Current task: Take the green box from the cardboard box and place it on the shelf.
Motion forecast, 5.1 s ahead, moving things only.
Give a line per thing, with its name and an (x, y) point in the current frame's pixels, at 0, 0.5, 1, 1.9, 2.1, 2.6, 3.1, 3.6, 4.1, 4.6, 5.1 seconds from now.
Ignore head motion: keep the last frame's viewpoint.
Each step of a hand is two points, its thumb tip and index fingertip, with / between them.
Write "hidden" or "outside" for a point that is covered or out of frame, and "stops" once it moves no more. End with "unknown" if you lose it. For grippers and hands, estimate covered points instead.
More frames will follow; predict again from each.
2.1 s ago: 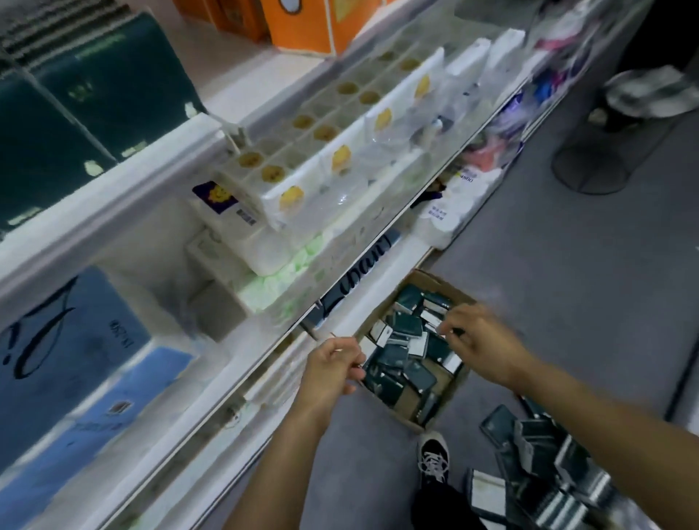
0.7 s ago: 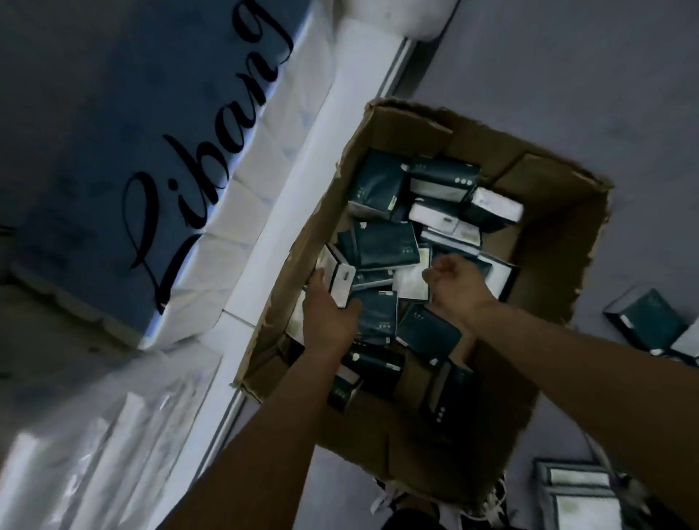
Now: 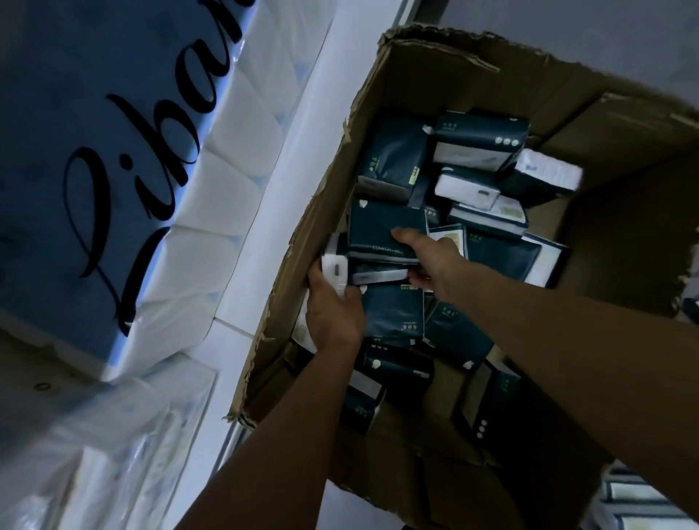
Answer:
dark green tissue pack: (384, 229) (477, 233) hidden hidden hidden hidden hidden hidden hidden hidden hidden
dark green tissue pack: (380, 271) (460, 287) hidden hidden hidden hidden hidden hidden hidden hidden hidden
dark green tissue pack: (335, 274) (383, 306) hidden hidden hidden hidden hidden hidden hidden hidden hidden
left hand: (347, 285)/(315, 258) (378, 319)/(330, 271) unknown
right hand: (391, 228)/(416, 244) (487, 241)/(488, 254) unknown

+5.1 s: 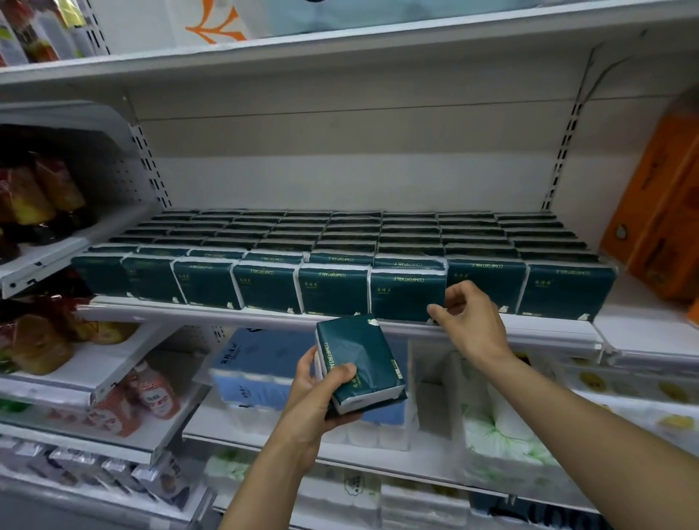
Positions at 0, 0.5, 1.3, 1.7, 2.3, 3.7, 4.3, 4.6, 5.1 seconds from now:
dark green tissue pack: (359, 362) (376, 361) (506, 295) (501, 295) (489, 298) stops
dark green tissue pack: (371, 403) (400, 400) (439, 389) (442, 387) (440, 388) (588, 303) (576, 305) stops
left hand: (360, 371)/(335, 345) (377, 370)/(358, 341) (431, 381)/(415, 356) (435, 381)/(418, 352) (430, 378)/(416, 350) (516, 331)/(493, 295) (511, 330)/(487, 297) (512, 340)/(499, 317) (513, 478)/(518, 471)
right hand: (430, 303)/(446, 296) (434, 298)/(444, 319) (525, 309)/(519, 292) (517, 312)/(532, 302) (509, 313)/(530, 298) (616, 308)/(610, 291) (595, 311)/(602, 286) (618, 313)/(635, 294) (663, 520)/(657, 529)

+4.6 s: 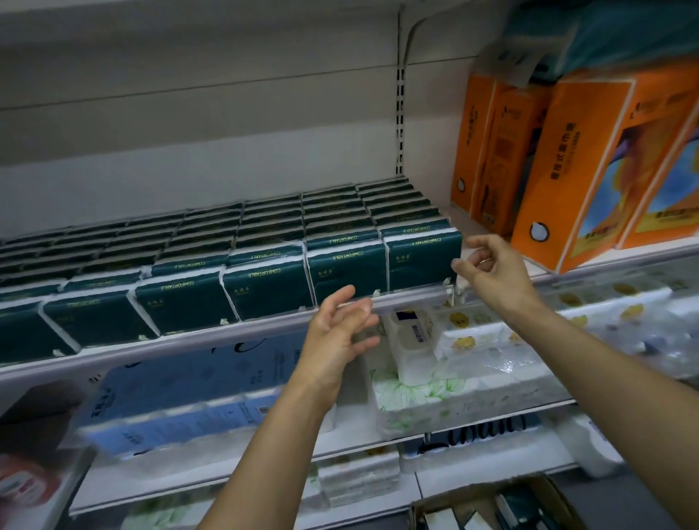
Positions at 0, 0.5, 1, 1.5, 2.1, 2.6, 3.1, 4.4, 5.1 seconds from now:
dark green tissue pack: hidden hidden hidden hidden hidden outside (487, 527) outside (501, 488)
left hand: (368, 308)/(358, 288) (402, 429)/(406, 420) outside outside outside outside outside/(478, 522) outside (536, 529)/(498, 480)
right hand: (454, 258)/(465, 238) (513, 418)/(510, 426) outside outside outside outside outside outside outside

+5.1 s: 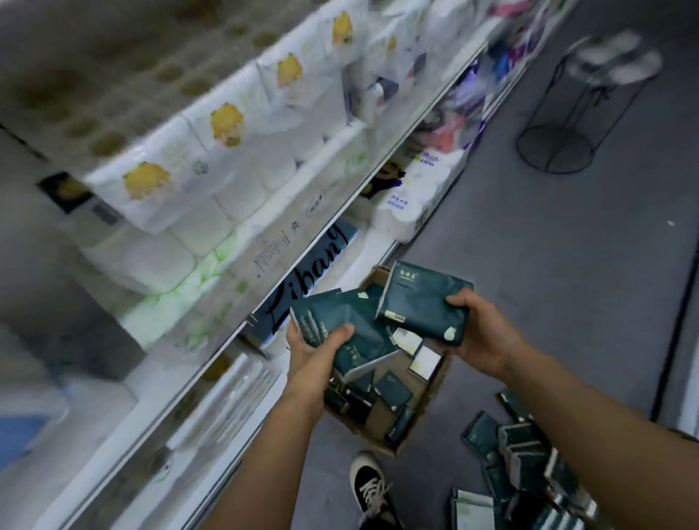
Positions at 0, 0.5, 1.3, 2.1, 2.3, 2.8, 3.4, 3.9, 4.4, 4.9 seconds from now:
dark green tissue pack: (426, 303) (403, 344) hidden hidden hidden hidden hidden hidden hidden hidden
dark green tissue pack: (360, 333) (277, 443) hidden hidden hidden hidden hidden hidden hidden hidden
dark green tissue pack: (315, 317) (196, 384) hidden hidden hidden hidden hidden hidden hidden hidden
left hand: (355, 328)/(314, 311) (288, 399)/(198, 347) unknown
right hand: (443, 302)/(432, 294) (421, 323)/(404, 327) unknown

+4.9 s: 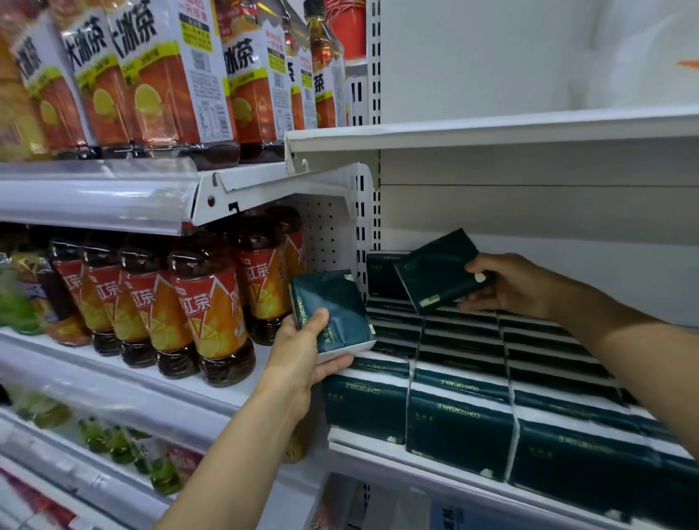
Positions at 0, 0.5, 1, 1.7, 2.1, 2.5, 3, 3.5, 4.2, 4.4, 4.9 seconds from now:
dark green tissue pack: (441, 270) (396, 280) (393, 283) (395, 266) (395, 266) (395, 266) (395, 266) (395, 266) (395, 266) (395, 266) hidden
dark green tissue pack: (332, 314) (327, 316) (336, 320) (344, 318) (380, 331) (383, 288) (389, 294) (387, 293) (389, 291) (389, 291) hidden
left hand: (327, 309)/(324, 308) (321, 310)/(320, 307) (328, 314)/(331, 308) (332, 313)/(338, 312) (358, 320)/(365, 312) (340, 295)/(335, 284) (369, 298)/(370, 289) (362, 289)/(349, 280) (585, 390)/(591, 377) outside unknown
right hand: (461, 272)/(455, 274) (411, 295)/(423, 281) (407, 299)/(419, 299) (431, 279)/(449, 263) (382, 289)/(383, 301) (405, 290)/(414, 292) (409, 303)/(421, 290) (410, 301)/(432, 283) outside outside unknown

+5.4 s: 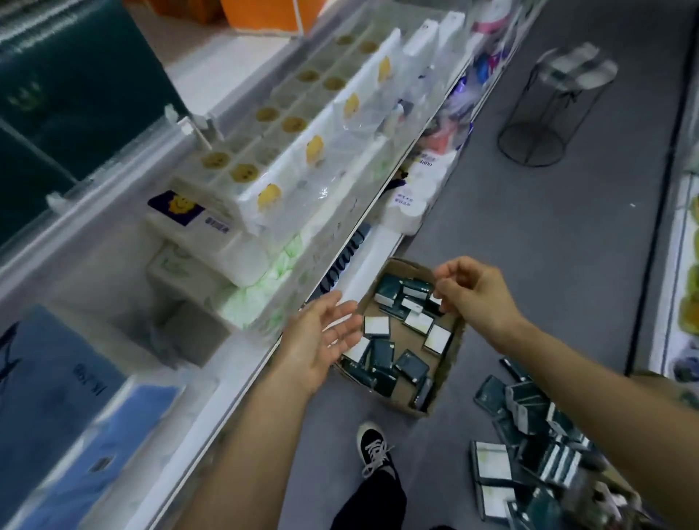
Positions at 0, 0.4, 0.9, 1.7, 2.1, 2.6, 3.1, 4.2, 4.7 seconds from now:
dark green tissue pack: (416, 288) (416, 288) (416, 288) (414, 293) (411, 300) (406, 304) (398, 291) (371, 308) (119, 512)
dark green tissue pack: (435, 302) (435, 302) (435, 302) (435, 302) (434, 307) (438, 304) (440, 295) (452, 300) (301, 380)
left hand: (339, 298)/(345, 297) (375, 281)/(381, 284) (412, 297)/(417, 300) (422, 283)/(407, 302) (417, 286)/(401, 304) (417, 298)/(400, 311) (407, 295)/(396, 292) (387, 308)/(364, 298) outside/(118, 466)
right hand: (444, 282)/(437, 280) (453, 284)/(450, 280) (452, 296)/(449, 295) (435, 307)/(434, 306) (435, 315)/(431, 313) (438, 316)/(433, 309) (449, 295)/(448, 274) (469, 284)/(472, 295) (337, 398)/(351, 374)

